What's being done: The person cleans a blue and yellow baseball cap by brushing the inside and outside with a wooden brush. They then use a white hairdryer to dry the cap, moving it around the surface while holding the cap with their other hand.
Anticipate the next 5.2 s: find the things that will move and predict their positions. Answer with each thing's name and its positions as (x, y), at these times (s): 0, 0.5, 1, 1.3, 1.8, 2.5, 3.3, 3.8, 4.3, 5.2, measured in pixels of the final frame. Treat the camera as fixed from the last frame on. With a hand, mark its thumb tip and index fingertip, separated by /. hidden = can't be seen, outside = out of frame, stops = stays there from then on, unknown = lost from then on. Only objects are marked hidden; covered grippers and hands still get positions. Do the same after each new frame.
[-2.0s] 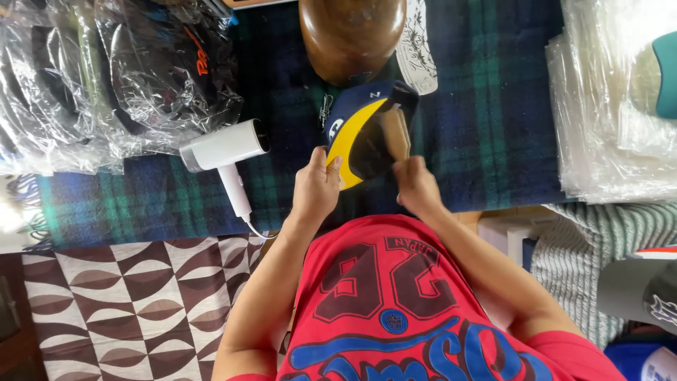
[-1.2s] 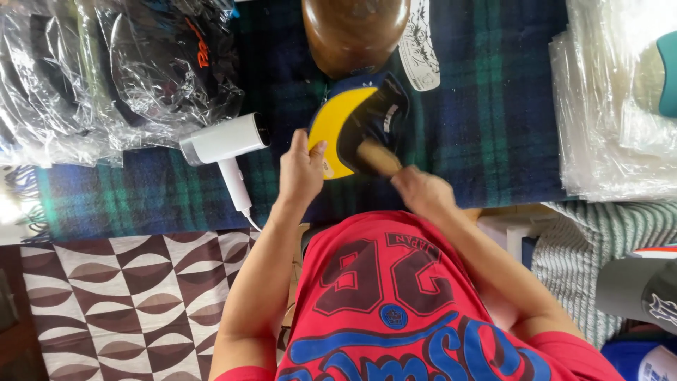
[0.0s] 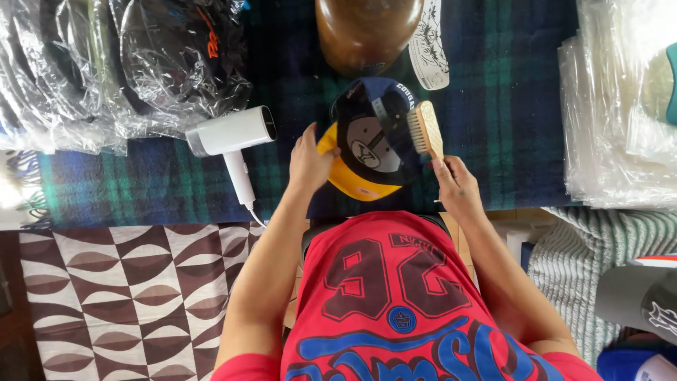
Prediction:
blue and yellow baseball cap: (370, 138) (372, 121) (383, 117) (383, 117) (383, 132) (380, 131) (378, 123) (379, 125) (374, 134) (387, 122)
wooden brush: (432, 140) (395, 156) (438, 90) (362, 147) (410, 131) (409, 122) (390, 141) (382, 142) (413, 146) (391, 142)
left hand: (339, 150)/(313, 125) (344, 154)/(338, 154) (347, 155)/(338, 150) (350, 155)/(341, 149) (353, 161)/(345, 159) (347, 160)/(333, 156) (330, 116)/(339, 89) (334, 127)/(338, 98) (331, 123)/(342, 101) (360, 107)/(362, 92)
right hand: (437, 158)/(434, 166) (412, 180)/(415, 164) (444, 101)/(453, 90) (375, 169)/(381, 159) (415, 150)/(417, 142) (423, 135)/(421, 124) (403, 161)/(407, 159) (387, 157)/(389, 148) (419, 158)/(422, 152) (400, 166)/(398, 154)

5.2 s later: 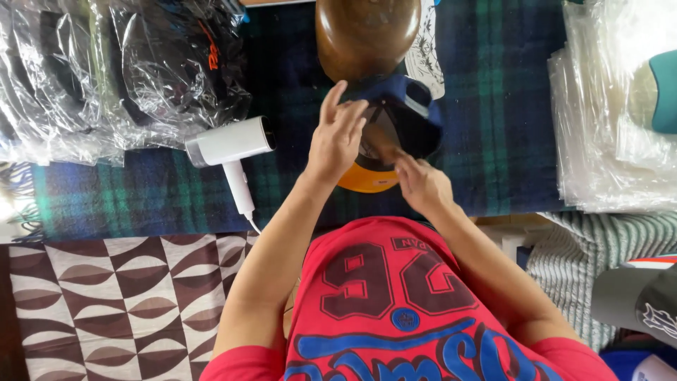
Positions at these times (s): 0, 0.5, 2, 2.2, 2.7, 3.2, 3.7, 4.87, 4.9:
blue and yellow baseball cap: (387, 131) (382, 133) (387, 148) (384, 143) (380, 141) (389, 136) (387, 139) stops
wooden brush: (389, 150) (395, 136) (365, 142) (360, 148) (398, 108) (359, 156) (373, 196) (387, 184) (384, 198)
left hand: (360, 117)/(363, 102) (344, 164)/(340, 161) (352, 170)/(347, 156) (354, 168)/(349, 154) (351, 159)/(346, 146) (351, 162)/(345, 147) (329, 147)/(334, 135) stops
right hand: (399, 173)/(396, 161) (407, 155)/(408, 141) (380, 158)/(389, 156) (374, 168)/(382, 161) (399, 130)/(417, 130) (373, 169)/(386, 165) (386, 204)/(398, 192) (405, 195)/(407, 185) (405, 203)/(405, 192)

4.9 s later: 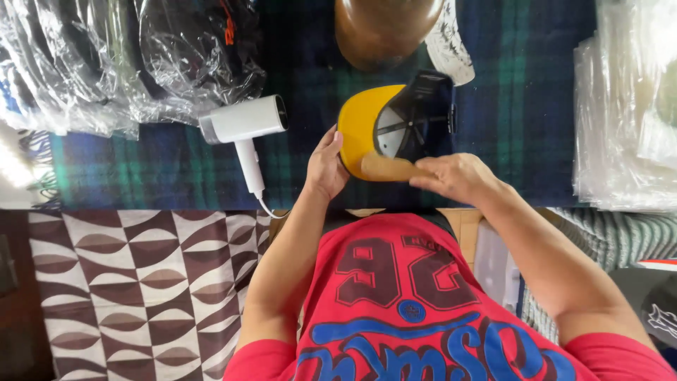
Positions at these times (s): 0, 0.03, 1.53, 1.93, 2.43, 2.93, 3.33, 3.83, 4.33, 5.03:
blue and yellow baseball cap: (398, 126) (398, 125) (396, 116) (385, 116) (374, 117) (384, 115) (393, 108) (395, 106) (389, 111) (382, 116)
wooden brush: (398, 169) (395, 183) (390, 135) (399, 133) (381, 125) (399, 137) (430, 123) (387, 160) (388, 143) (390, 159)
left hand: (338, 131)/(341, 120) (339, 131)/(342, 120) (355, 145)/(353, 139) (349, 131)/(345, 112) (339, 149)/(325, 139) (348, 136)/(341, 128) (352, 115)/(353, 94) (385, 79)/(396, 52) (395, 62)/(417, 38) (383, 70)/(394, 54)
right hand: (416, 182)/(418, 172) (416, 189)/(416, 179) (392, 160)/(392, 144) (411, 152)/(414, 152) (385, 149)/(392, 143) (416, 164)/(411, 158) (435, 145)/(442, 144) (399, 175)/(407, 166) (405, 159)/(411, 151) (404, 176)/(407, 166)

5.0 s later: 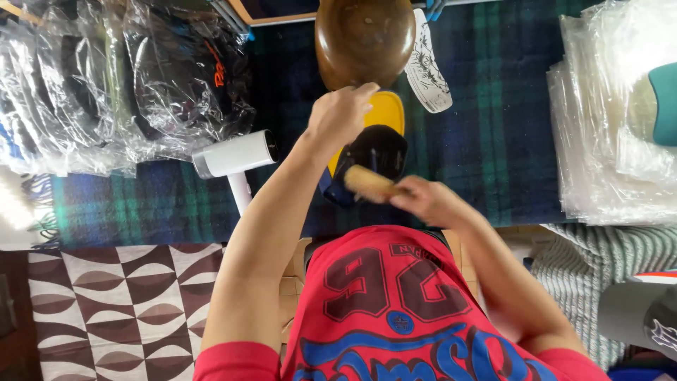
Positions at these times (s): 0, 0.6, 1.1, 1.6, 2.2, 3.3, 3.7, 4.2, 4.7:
wooden brush: (379, 186) (375, 161) (407, 145) (436, 187) (445, 158) stops
white patterned cap insert strip: (426, 68) (426, 68) (426, 68) (426, 68) (426, 68) (426, 68) (426, 68) (426, 68) (469, 67)
left hand: (366, 104)/(376, 88) (332, 167)/(321, 154) (322, 182)/(316, 175) (340, 185)/(339, 173) (342, 201)/(357, 194) (327, 148)/(332, 143) (327, 142)/(338, 127) (326, 139)/(333, 134) (331, 150)/(333, 137)
right hand: (393, 202)/(397, 191) (382, 182)/(386, 179) (422, 166)/(429, 155) (441, 200)/(462, 211) (440, 173)/(440, 168) (410, 111)/(402, 104) (413, 129)/(408, 125) (442, 103)/(469, 108) (495, 115)/(502, 102)

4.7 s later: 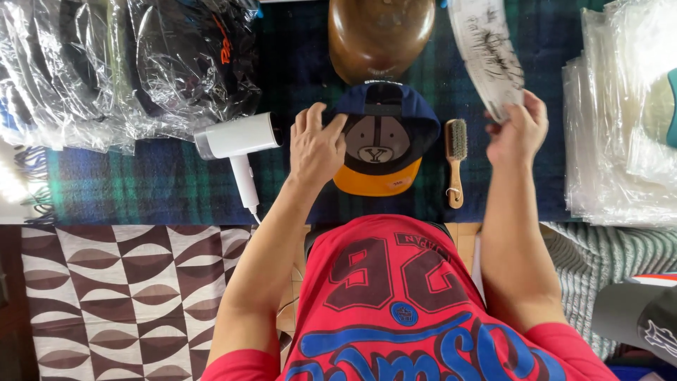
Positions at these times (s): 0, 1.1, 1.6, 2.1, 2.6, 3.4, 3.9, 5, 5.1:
white patterned cap insert strip: (488, 53) (385, 139) (393, 134) (392, 135) (394, 137) (380, 141) (385, 143) (399, 146) (401, 145)
left hand: (338, 134)/(341, 120) (352, 135)/(355, 143) (371, 119)/(353, 110) (347, 123)/(347, 126) (350, 118)/(352, 122) (349, 128)/(349, 136) (367, 145)/(361, 149) (398, 188)/(381, 157) (402, 190)/(382, 158)
right hand: (508, 106)/(517, 93) (409, 143)/(409, 138) (350, 175)/(361, 164) (342, 167)/(346, 161) (343, 162)/(339, 159) (394, 167)/(400, 154) (397, 180)/(408, 172) (418, 171)/(421, 168) (422, 167)/(426, 163)

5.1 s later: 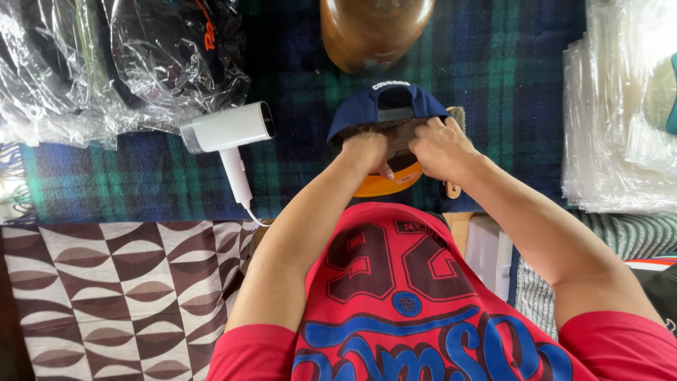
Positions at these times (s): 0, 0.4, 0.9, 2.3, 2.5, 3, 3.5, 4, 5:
blue and yellow baseball cap: (388, 135) (384, 137) (380, 140) (379, 146) (378, 134) (370, 121) stops
white patterned cap insert strip: (398, 135) (393, 138) (388, 139) (385, 145) (385, 136) (372, 120) (369, 121) (368, 123) (369, 135)
left hand: (398, 181)/(377, 149) (398, 180)/(391, 133) (395, 175)/(375, 123) (367, 190)/(360, 151) (361, 153)/(356, 156) (348, 135)/(348, 135) (349, 144)/(350, 137) (356, 147)/(350, 133) (367, 167)/(352, 103)
right hand: (418, 158)/(422, 154) (408, 151)/(416, 140) (406, 150)/(414, 138) (409, 157)/(412, 145) (408, 150)/(413, 135) (386, 151)/(391, 141) (388, 151)/(390, 131) (384, 144)/(384, 140) (374, 165)/(386, 142)

